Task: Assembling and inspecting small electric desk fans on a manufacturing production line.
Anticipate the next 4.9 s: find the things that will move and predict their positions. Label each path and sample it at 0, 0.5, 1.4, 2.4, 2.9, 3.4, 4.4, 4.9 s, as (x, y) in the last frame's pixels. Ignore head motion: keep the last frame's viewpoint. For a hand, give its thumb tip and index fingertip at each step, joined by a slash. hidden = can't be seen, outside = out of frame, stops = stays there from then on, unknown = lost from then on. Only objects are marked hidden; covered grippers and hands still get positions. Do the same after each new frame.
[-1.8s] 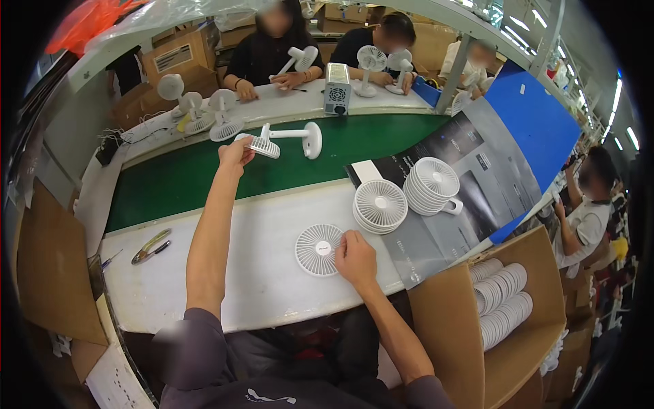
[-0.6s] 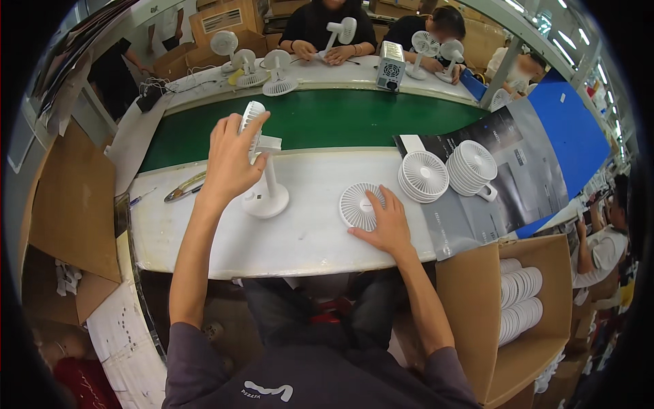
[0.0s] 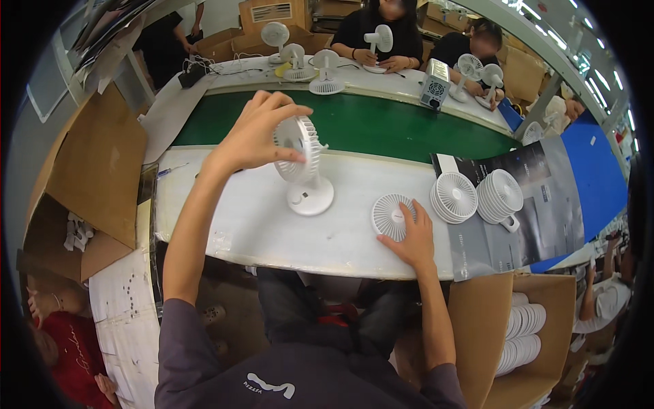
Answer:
white desk fan: (301, 158) (297, 158) (321, 269) (347, 292) (367, 298) (366, 299) (359, 329) (345, 330)
round white fan grille: (394, 217) (394, 217) (398, 238) (379, 273) (404, 278) (399, 280) (375, 329) (354, 333)
left hand: (291, 147)/(305, 113) (291, 147)/(289, 117) (309, 260)/(295, 219) (365, 311)/(369, 227) (389, 309)/(377, 235) (389, 317)/(384, 240) (359, 344)/(374, 306) (346, 351)/(368, 310)
right hand: (382, 236)/(402, 206) (375, 235)/(401, 203) (385, 271)/(406, 219) (355, 320)/(389, 238) (392, 327)/(385, 248) (385, 336)/(388, 250) (389, 315)/(375, 311) (371, 315)/(363, 304)

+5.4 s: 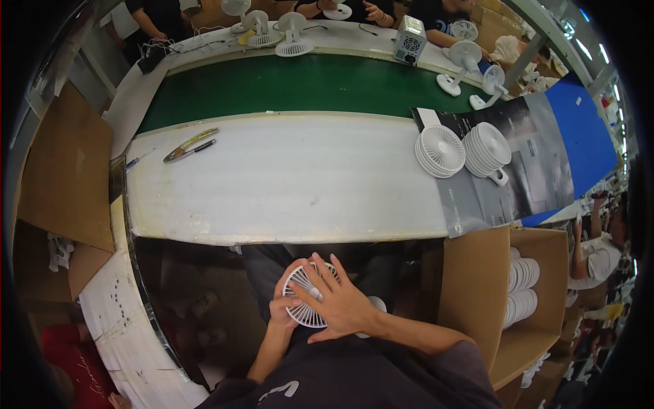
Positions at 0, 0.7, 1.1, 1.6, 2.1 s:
white desk fan: (322, 299) (319, 302) (240, 289) (80, 318) (80, 313)
round white fan grille: (312, 294) (313, 298) (215, 291) hidden hidden
left hand: (297, 306)/(305, 262) (302, 302)/(308, 269) (192, 318)/(181, 260) (57, 312)/(49, 314) (51, 307)/(54, 310)
right hand: (308, 329)/(298, 282) (298, 321)/(305, 278) (360, 237)/(371, 206) (438, 179)/(442, 166) (442, 166)/(449, 157)

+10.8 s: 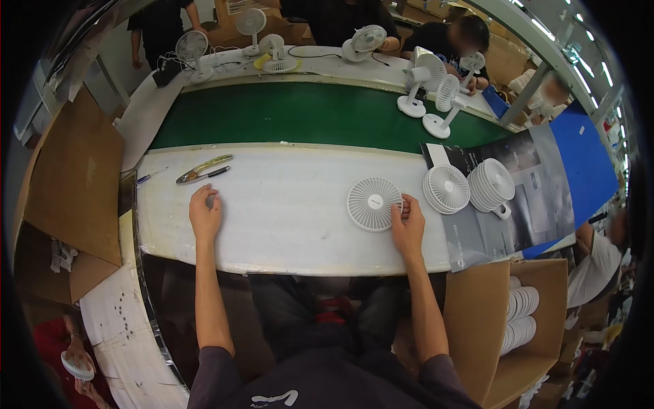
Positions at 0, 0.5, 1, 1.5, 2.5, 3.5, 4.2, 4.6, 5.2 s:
white desk fan: hidden hidden (289, 88) (343, 127) (295, 136) (304, 217) (344, 267) (339, 268) (177, 253)

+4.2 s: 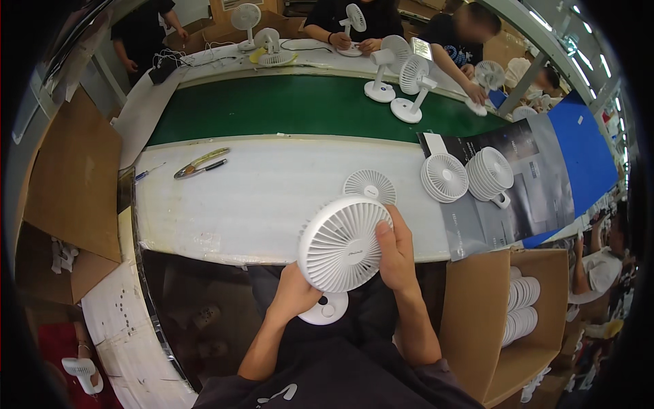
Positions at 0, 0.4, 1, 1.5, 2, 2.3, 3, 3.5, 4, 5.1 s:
white desk fan: (340, 256) (335, 257) (174, 245) (80, 336) (85, 324) stops
white desk fan: hidden hidden hidden hidden hidden hidden hidden (329, 97) (310, 78) (264, 206)
left hand: (326, 278)/(326, 262) (337, 293)/(341, 271) (218, 274)/(214, 260) (89, 328)/(97, 331) (96, 324)/(100, 332) (102, 328)/(102, 332) (288, 155)/(290, 150) (329, 119)/(325, 91) (299, 63)/(287, 68) (250, 204)/(239, 161)
right hand: (378, 224)/(369, 207) (365, 234)/(364, 209) (374, 211)/(383, 189) (380, 222)/(392, 200) stops

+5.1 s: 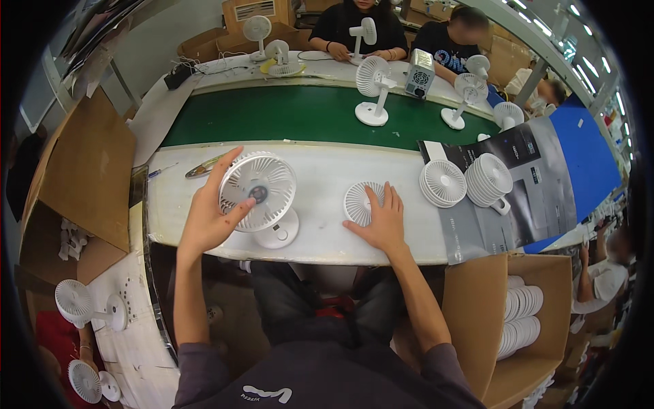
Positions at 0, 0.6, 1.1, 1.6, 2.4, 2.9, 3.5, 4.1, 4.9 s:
round white fan grille: (366, 203) (365, 241) (343, 260) (370, 260) (397, 258) (399, 259) (397, 263) (358, 271) (355, 307)
white desk fan: (263, 199) (296, 239) (338, 272) (344, 277) (368, 284) (369, 284) (369, 287) (349, 280) (348, 308)
left hand: (250, 198)/(242, 158) (275, 241)/(246, 197) (334, 265)/(323, 225) (366, 300)/(357, 218) (397, 296)/(367, 218) (396, 297)/(366, 218) (393, 304)/(370, 221) (352, 289)/(359, 223) (347, 319)/(362, 273)
right hand: (348, 222)/(371, 188) (339, 280)/(378, 216) (330, 296)/(347, 234) (348, 310)/(369, 229) (408, 313)/(379, 230) (416, 321)/(381, 230) (396, 332)/(381, 235) (337, 314)/(358, 246) (372, 281)/(370, 276)

